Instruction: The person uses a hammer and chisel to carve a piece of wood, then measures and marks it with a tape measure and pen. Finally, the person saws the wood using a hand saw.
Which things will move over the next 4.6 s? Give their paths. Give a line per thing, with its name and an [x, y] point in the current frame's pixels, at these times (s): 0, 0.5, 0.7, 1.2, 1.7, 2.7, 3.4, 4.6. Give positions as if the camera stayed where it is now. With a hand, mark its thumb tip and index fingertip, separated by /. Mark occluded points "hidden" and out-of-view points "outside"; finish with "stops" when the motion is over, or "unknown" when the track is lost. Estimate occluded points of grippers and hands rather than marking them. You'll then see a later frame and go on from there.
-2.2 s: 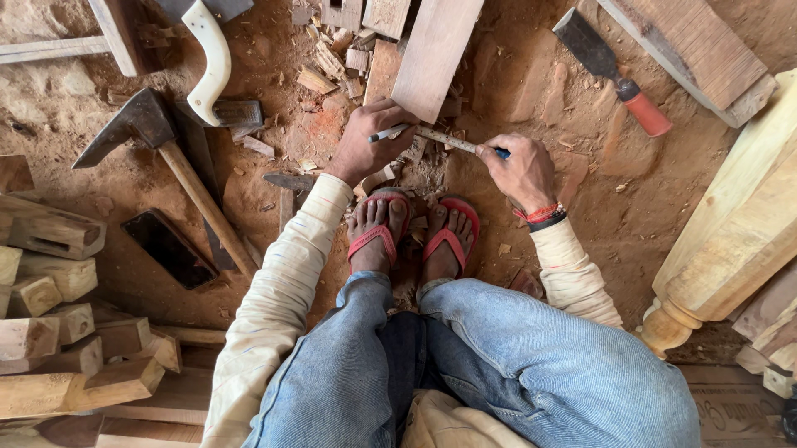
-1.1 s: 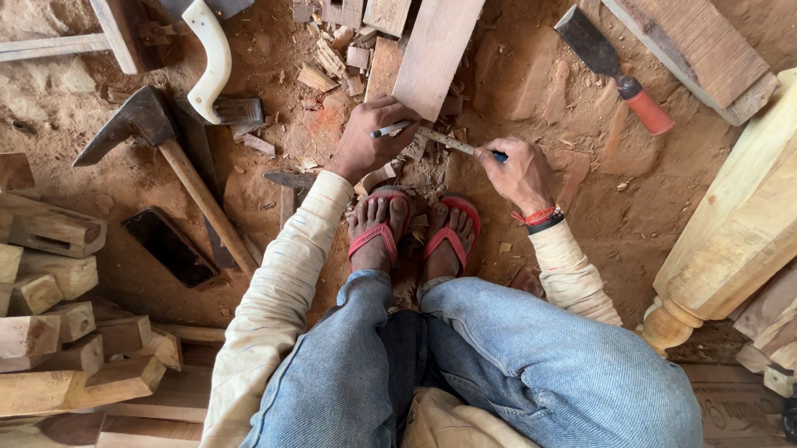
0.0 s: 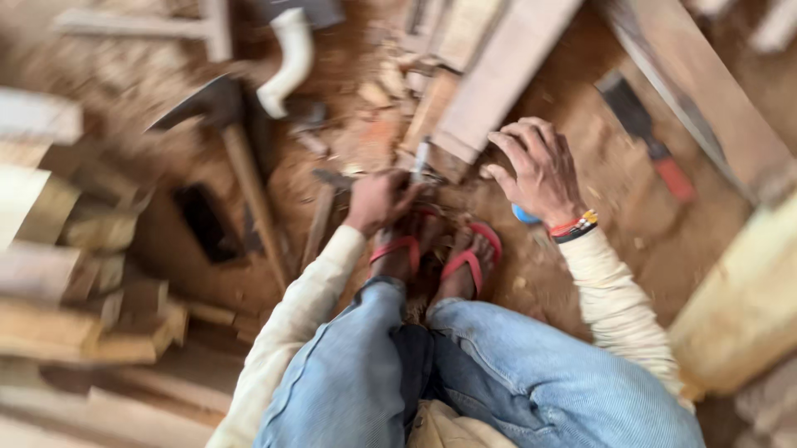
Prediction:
hand saw with white handle: [296, 15] [296, 15] outside outside hidden hidden hidden hidden
flat pinkish wooden plank: [513, 62] outside outside outside outside outside outside outside
grey pen: [420, 162] [446, 174] stops
left hand: [420, 187]/[404, 185] [328, 87]/[293, 44] [311, 68]/[295, 19] [225, 10]/outside outside [460, 321]/[432, 287] [493, 354]/[469, 333] [528, 376]/[567, 344]
right hand: [490, 172]/[495, 137] [445, 137]/[436, 133] [455, 142]/[462, 143] outside outside outside outside outside

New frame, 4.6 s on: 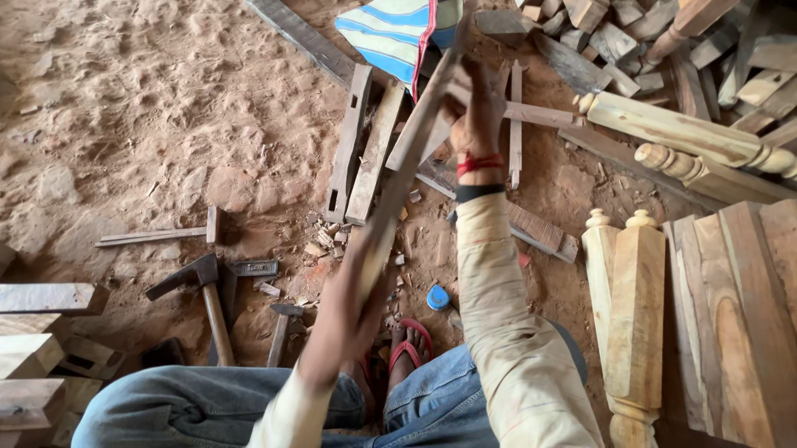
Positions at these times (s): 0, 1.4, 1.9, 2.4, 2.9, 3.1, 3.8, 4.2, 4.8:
hand saw with white handle: [407, 162] [422, 170] [414, 108] [353, 196] [373, 178] [375, 150] [411, 188] [412, 118] [413, 56]
flat pinkish wooden plank: [426, 131] [428, 121] [418, 119] [383, 137] [401, 131] [407, 129] [417, 122] stops
left hand: [387, 276]/[375, 221] [409, 266]/[396, 212] [409, 216]/[393, 163] [350, 302]/[324, 255] [362, 308]/[336, 264] [365, 303]/[339, 256] [375, 363]/[357, 316] [407, 229]/[388, 178] [408, 174]/[386, 121]
right hand: [468, 64]/[462, 59] [477, 65]/[469, 62] [453, 63]/[446, 62] [386, 90]/[387, 88] [429, 70]/[419, 61] [429, 57]/[417, 52] [454, 68]/[446, 56] [459, 57]/[442, 55] [437, 72]/[422, 70]

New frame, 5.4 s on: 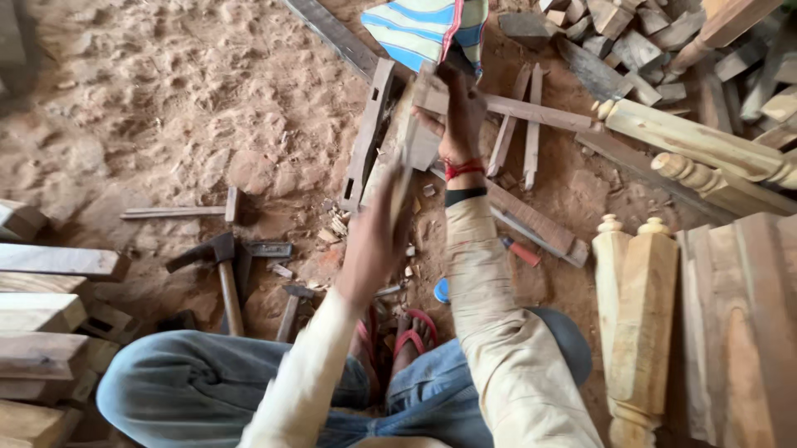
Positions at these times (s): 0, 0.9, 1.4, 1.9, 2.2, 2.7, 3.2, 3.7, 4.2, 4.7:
hand saw with white handle: [417, 112] [421, 120] [444, 66] [443, 166] [463, 113] [436, 47] [373, 195] [403, 191] [427, 54] [426, 110]
flat pinkish wooden plank: [426, 127] [431, 118] [444, 117] [450, 113] [447, 110] [431, 120] [412, 124] [432, 113] [426, 122] [435, 122]
left hand: [410, 211]/[393, 164] [398, 239]/[387, 189] [433, 169]/[416, 114] [402, 302]/[392, 256] [431, 226]/[422, 176] [420, 170]/[403, 116] [354, 317]/[332, 274] [380, 301]/[365, 255] [416, 172]/[398, 124] [410, 218]/[399, 167]
right hand: [454, 68]/[442, 65] [464, 67]/[452, 60] [479, 65]/[462, 62] [509, 61]/[489, 62] [494, 66]/[484, 61] [449, 72]/[437, 70] [425, 71]/[420, 74] [458, 62]/[445, 62] [450, 65]/[440, 64] [476, 62]/[459, 58]

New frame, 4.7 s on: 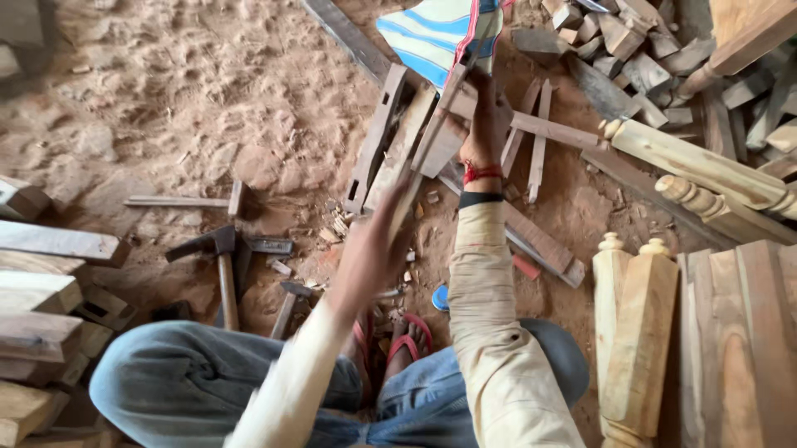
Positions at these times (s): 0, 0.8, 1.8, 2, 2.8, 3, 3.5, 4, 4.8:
hand saw with white handle: [438, 118] [459, 72] [403, 175] [451, 49] [465, 117] [409, 218] [440, 177] [482, 45] [468, 105]
flat pinkish wooden plank: [445, 131] [451, 117] [435, 129] [441, 122] [452, 118] [456, 122] [468, 124] [444, 130] [454, 118]
left hand: [415, 225]/[408, 173] [444, 179]/[432, 123] [368, 324]/[355, 279] [425, 178]/[413, 120] [430, 227]/[422, 176] [357, 371]/[344, 325] [411, 268]/[406, 226] [442, 161]/[438, 115] [431, 215]/[426, 155]
right hand: [490, 73]/[473, 69] [490, 69]/[475, 65] [465, 79]/[457, 76] [466, 74]/[454, 73] [500, 72]/[491, 63] [498, 67]/[491, 57] [509, 69]/[493, 65] [468, 80]/[457, 76] [501, 61]/[487, 61]

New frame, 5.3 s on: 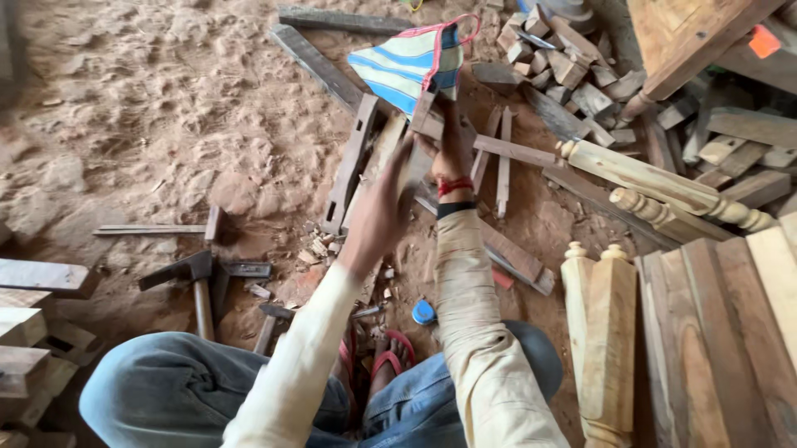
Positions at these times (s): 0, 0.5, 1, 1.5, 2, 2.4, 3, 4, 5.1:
hand saw with white handle: [426, 93] [400, 210] [395, 223] [416, 183] [417, 87] [388, 236] [291, 238] [281, 241] [356, 251]
flat pinkish wooden plank: [423, 139] [420, 145] [424, 141] [426, 138] [413, 145] [424, 139] [460, 166] [530, 190] [463, 241]
left hand: [416, 193]/[406, 137] [368, 326]/[358, 273] [351, 372]/[342, 328] [398, 262]/[388, 212] [404, 177]/[393, 129] [334, 374]/[317, 332] [283, 403]/[262, 377] [287, 377]/[252, 346] [337, 345]/[326, 313]
right hand: [451, 95]/[438, 95] [458, 92]/[445, 93] [465, 95]/[453, 91] [463, 92]/[440, 98] [434, 99]/[424, 97] [463, 81]/[456, 84] [473, 138]/[527, 164] [460, 167]/[466, 98] [389, 227]/[390, 204]

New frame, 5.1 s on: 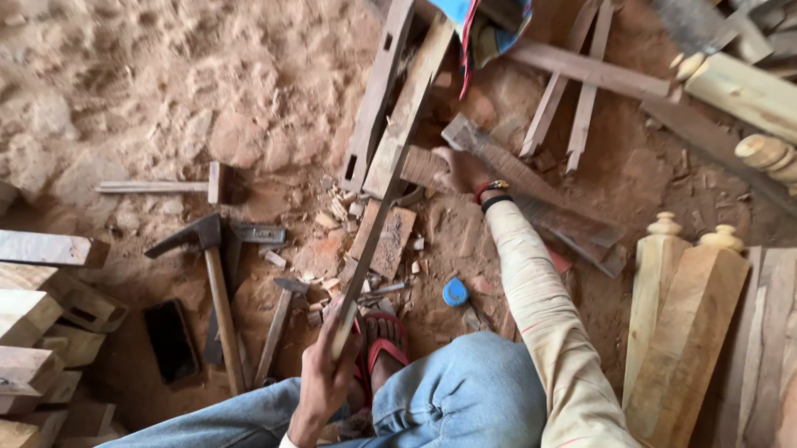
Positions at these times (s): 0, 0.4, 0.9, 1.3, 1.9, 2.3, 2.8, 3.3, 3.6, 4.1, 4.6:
hand saw with white handle: [377, 227] [377, 227] [385, 201] [410, 145] [414, 132] [367, 249] [389, 197] [415, 139] [371, 243] [406, 156] [399, 157]
left hand: [353, 339]/[340, 303] [356, 334]/[344, 299] [365, 305]/[356, 269] [388, 237]/[381, 205] [393, 232]/[386, 198] [332, 374]/[324, 335] [368, 288]/[360, 250] [397, 217]/[391, 183] [340, 354]/[334, 314] [388, 241]/[381, 203] [380, 244]/[374, 213]
right hand: [424, 180]/[428, 148] [430, 177]/[417, 147] [437, 164]/[416, 137] [437, 166]/[412, 137] [437, 166]/[413, 141] [428, 167]/[425, 135] [438, 167]/[436, 132] [427, 167]/[437, 135] [437, 158]/[440, 135] [441, 159]/[435, 136] [434, 164]/[433, 133]

